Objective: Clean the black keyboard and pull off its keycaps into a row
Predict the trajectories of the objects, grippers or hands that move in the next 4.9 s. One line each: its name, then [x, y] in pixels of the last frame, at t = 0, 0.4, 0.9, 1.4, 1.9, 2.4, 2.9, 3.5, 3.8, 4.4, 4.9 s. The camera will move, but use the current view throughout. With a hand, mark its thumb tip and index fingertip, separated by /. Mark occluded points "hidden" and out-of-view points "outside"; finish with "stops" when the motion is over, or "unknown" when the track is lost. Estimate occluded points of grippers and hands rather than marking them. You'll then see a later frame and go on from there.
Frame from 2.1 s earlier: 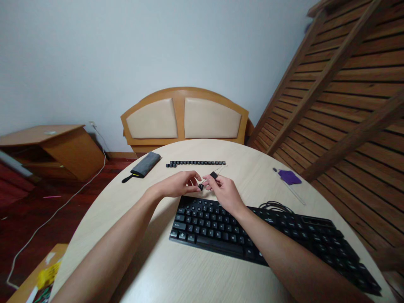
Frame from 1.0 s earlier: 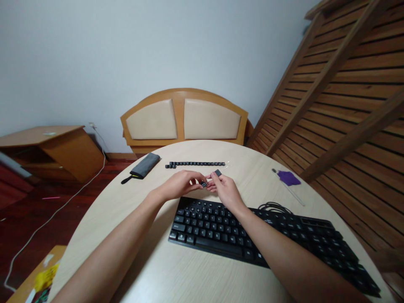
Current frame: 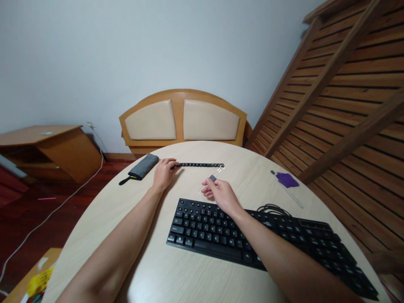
wire keycap puller with black handle: [213, 178] [212, 179] [212, 180] [211, 180] [210, 180] [210, 181] [208, 192] [202, 197] [204, 197] [205, 202] [207, 194]
left hand: [179, 167]/[180, 165] [178, 169]/[178, 167] [176, 169]/[177, 167] [176, 169]/[177, 166] [175, 169]/[176, 166] [194, 180]/[195, 178] [194, 206]/[196, 205] [191, 205]/[192, 204] stops
right hand: [204, 178]/[202, 185] [204, 178]/[201, 186] [203, 179]/[201, 187] [203, 180]/[201, 188] [204, 181]/[201, 188] [202, 182]/[200, 186] [201, 193]/[203, 205] [196, 198]/[198, 210] [198, 200]/[199, 208] [201, 208]/[194, 211] [199, 200]/[200, 206]

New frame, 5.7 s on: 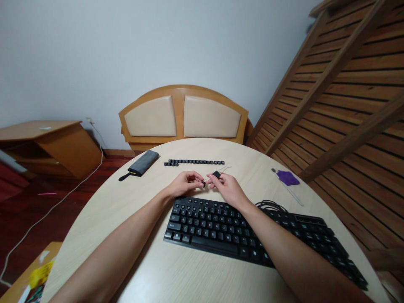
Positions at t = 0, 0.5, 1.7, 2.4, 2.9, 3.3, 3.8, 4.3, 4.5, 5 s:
wire keycap puller with black handle: [216, 175] [216, 174] [219, 174] [217, 176] [216, 177] [216, 177] [215, 177] [210, 186] [211, 187] [211, 192]
black keycap: [204, 184] [205, 184] [190, 164] [179, 165] stops
left hand: [204, 186]/[203, 183] [206, 186]/[206, 183] [191, 165]/[191, 162] [181, 166]/[182, 164] [179, 165]/[180, 163] [179, 165]/[180, 163] [182, 166]/[184, 162] [199, 196]/[197, 196] [195, 201]/[193, 201] [194, 201]/[192, 200]
right hand: [208, 176]/[206, 178] [209, 176]/[207, 178] [211, 174]/[210, 178] [208, 176]/[208, 181] [208, 177]/[208, 182] [208, 176]/[208, 182] [208, 177]/[206, 182] [202, 188]/[200, 194] [201, 190]/[199, 196] [201, 197]/[199, 204]

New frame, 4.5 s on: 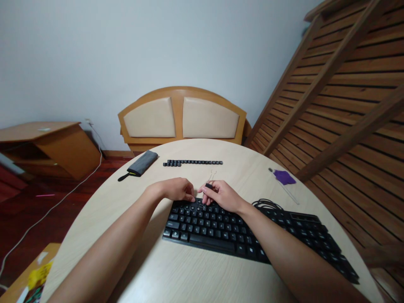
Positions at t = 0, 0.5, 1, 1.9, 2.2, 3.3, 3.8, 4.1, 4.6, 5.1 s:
wire keycap puller with black handle: [209, 186] [209, 191] [205, 199] [207, 193] [207, 193] [206, 193] [215, 176] [216, 174] stops
black keycap: hidden hidden hidden hidden hidden [200, 206] [205, 190] [206, 187] [206, 187] [208, 184]
left hand: [193, 201]/[192, 201] [193, 200]/[191, 200] [194, 200]/[191, 199] [193, 201]/[190, 199] [193, 201]/[190, 199] [193, 200]/[190, 199] [196, 200]/[198, 195] [206, 190]/[207, 188] [207, 191]/[207, 190] [208, 188]/[212, 184]
right hand: [200, 189]/[198, 195] [199, 196]/[198, 203] [199, 205]/[201, 213] [199, 198]/[207, 206] [200, 200]/[205, 207] [199, 200]/[207, 206] [205, 179]/[205, 184] [207, 176]/[206, 183] stops

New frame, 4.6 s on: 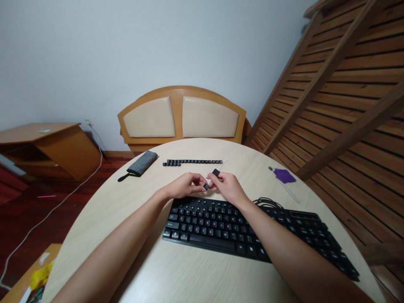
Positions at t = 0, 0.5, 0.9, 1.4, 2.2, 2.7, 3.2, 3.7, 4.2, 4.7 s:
wire keycap puller with black handle: [216, 173] [218, 172] [217, 173] [217, 173] [217, 175] [217, 176] [216, 177] [215, 177] [214, 176] [205, 184]
black keycap: [206, 186] [207, 184] [207, 187] [209, 188] [182, 164] stops
left hand: [207, 190]/[207, 189] [207, 187]/[211, 183] [207, 188]/[212, 186] [207, 191]/[212, 190] [183, 165]/[186, 163] [182, 166]/[185, 164] [182, 165]/[184, 163] [181, 165]/[184, 163] [186, 167]/[189, 164] [201, 194]/[207, 187]
right hand: [207, 175]/[208, 183] [207, 172]/[208, 181] [209, 173]/[207, 180] [208, 175]/[208, 181] [208, 177]/[208, 183] [208, 178]/[208, 185] [207, 178]/[208, 186] [208, 178]/[208, 186] [207, 176]/[207, 184] [199, 187]/[207, 200]

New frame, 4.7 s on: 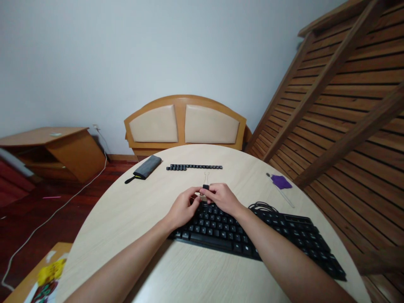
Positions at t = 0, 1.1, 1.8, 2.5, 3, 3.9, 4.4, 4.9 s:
wire keycap puller with black handle: [206, 187] [188, 189] [186, 192] [189, 195] [193, 201] [188, 192] stops
black keyboard: [247, 233] [228, 227] stops
left hand: [202, 196]/[207, 190] [195, 194]/[192, 190] [192, 194]/[192, 200] [190, 195]/[189, 206] [194, 203]/[195, 209] [191, 194]/[192, 201] stops
right hand: [200, 189]/[207, 202] [198, 227]/[192, 206] [197, 204]/[194, 207] [197, 205]/[195, 208] [198, 206]/[196, 208] [195, 211]/[194, 207] [193, 212]/[191, 203] [193, 212]/[192, 207]

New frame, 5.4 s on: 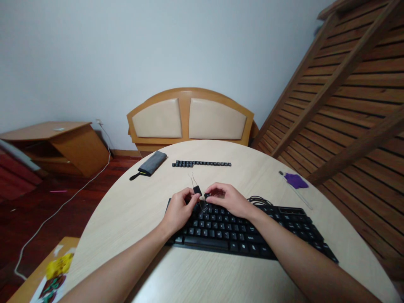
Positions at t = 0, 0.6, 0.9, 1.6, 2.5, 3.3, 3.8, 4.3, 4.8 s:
wire keycap puller with black handle: [197, 190] [197, 192] [198, 192] [198, 192] [198, 192] [201, 195] [202, 196] [204, 200] [198, 192]
black keycap: [206, 195] [199, 159] [196, 164] stops
left hand: [200, 194]/[199, 201] [200, 194]/[199, 202] [201, 195]/[199, 203] [200, 195]/[199, 203] [201, 195]/[200, 202] [203, 196]/[201, 205] [204, 200]/[203, 207] [206, 203]/[204, 208] [201, 195]/[199, 202]
right hand: [206, 200]/[205, 195] [198, 160]/[198, 158] [197, 166]/[196, 163] [197, 166]/[194, 164] [196, 167]/[195, 164] [223, 210]/[217, 206] [219, 219]/[212, 211] [212, 217]/[211, 211] [210, 214]/[208, 207]

